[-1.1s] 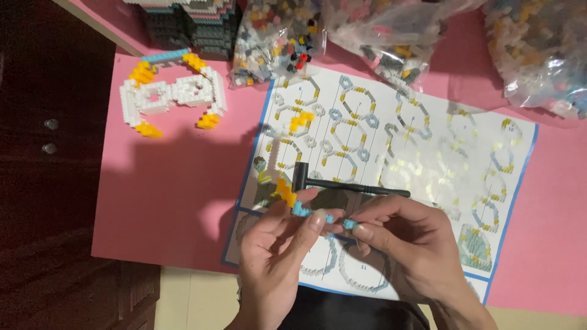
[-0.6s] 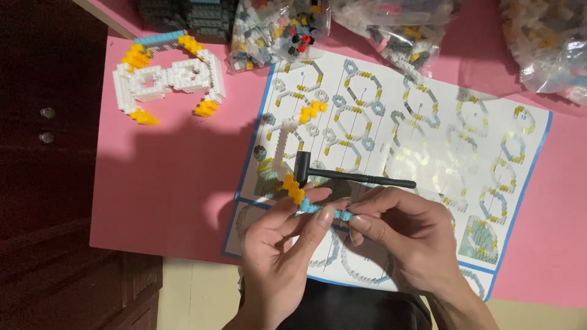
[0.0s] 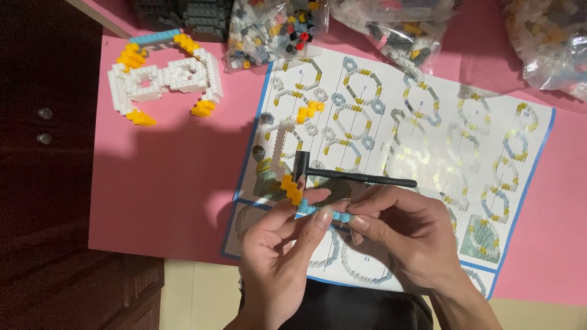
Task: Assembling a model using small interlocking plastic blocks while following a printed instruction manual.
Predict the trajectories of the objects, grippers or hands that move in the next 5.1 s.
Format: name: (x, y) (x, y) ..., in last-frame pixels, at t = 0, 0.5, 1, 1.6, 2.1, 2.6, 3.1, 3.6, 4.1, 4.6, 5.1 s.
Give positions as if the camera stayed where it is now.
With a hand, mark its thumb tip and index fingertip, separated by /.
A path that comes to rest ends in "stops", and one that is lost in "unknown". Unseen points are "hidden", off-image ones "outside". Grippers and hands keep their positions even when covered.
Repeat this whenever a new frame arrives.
blue, yellow and white block strip: (292, 188) (292, 188) (287, 195) (292, 207) (283, 213) (269, 211) (258, 209) (264, 214) (290, 239) (284, 254) (296, 250)
small light blue block: (344, 217) (344, 219) (338, 222) (339, 229) hidden hidden hidden hidden hidden hidden hidden
left hand: (326, 218)/(329, 196) (325, 218)/(328, 196) (322, 223)/(324, 201) (327, 230)/(332, 209) (333, 235)/(334, 220) (324, 229)/(325, 222) (320, 219)/(318, 218) (330, 217)/(328, 205) (336, 235)/(328, 208) (338, 243)/(317, 210) (336, 240)/(325, 210)
right hand: (355, 222)/(353, 221) (355, 223)/(352, 221) (350, 225)/(348, 227) (353, 231)/(353, 234) (351, 239)/(352, 235) (343, 237)/(339, 233) (339, 224)/(336, 205) (345, 214)/(341, 214) (365, 228)/(366, 217) (367, 244)/(366, 227) (345, 276)/(331, 233)

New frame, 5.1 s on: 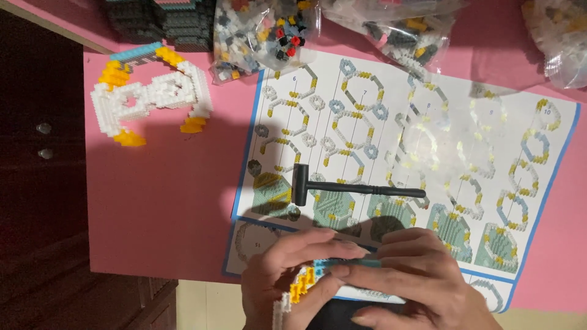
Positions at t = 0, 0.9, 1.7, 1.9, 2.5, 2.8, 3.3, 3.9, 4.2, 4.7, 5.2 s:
blue, yellow and white block strip: (302, 282) (299, 277) (297, 261) (295, 253) (293, 239) (286, 206) (258, 166) (207, 162) (204, 165) (206, 167) (207, 169)
left hand: (345, 270)/(332, 235) (352, 268)/(345, 247) (343, 254)/(337, 240) (343, 259)/(334, 244) (343, 264)/(337, 238) (336, 243)/(338, 222) (306, 197)/(316, 190) (256, 189)/(270, 179) (255, 191)/(264, 178) (251, 190)/(266, 181) (251, 193)/(263, 181)
right hand: (357, 312)/(339, 262) (390, 292)/(390, 250) (361, 267)/(368, 251) (364, 264)/(370, 255) (366, 253)/(364, 246) (352, 238)/(350, 234) (342, 215)/(338, 205) (345, 77)/(338, 63) (320, 25)/(326, 36) (328, 35)/(330, 44) (328, 26)/(338, 50)

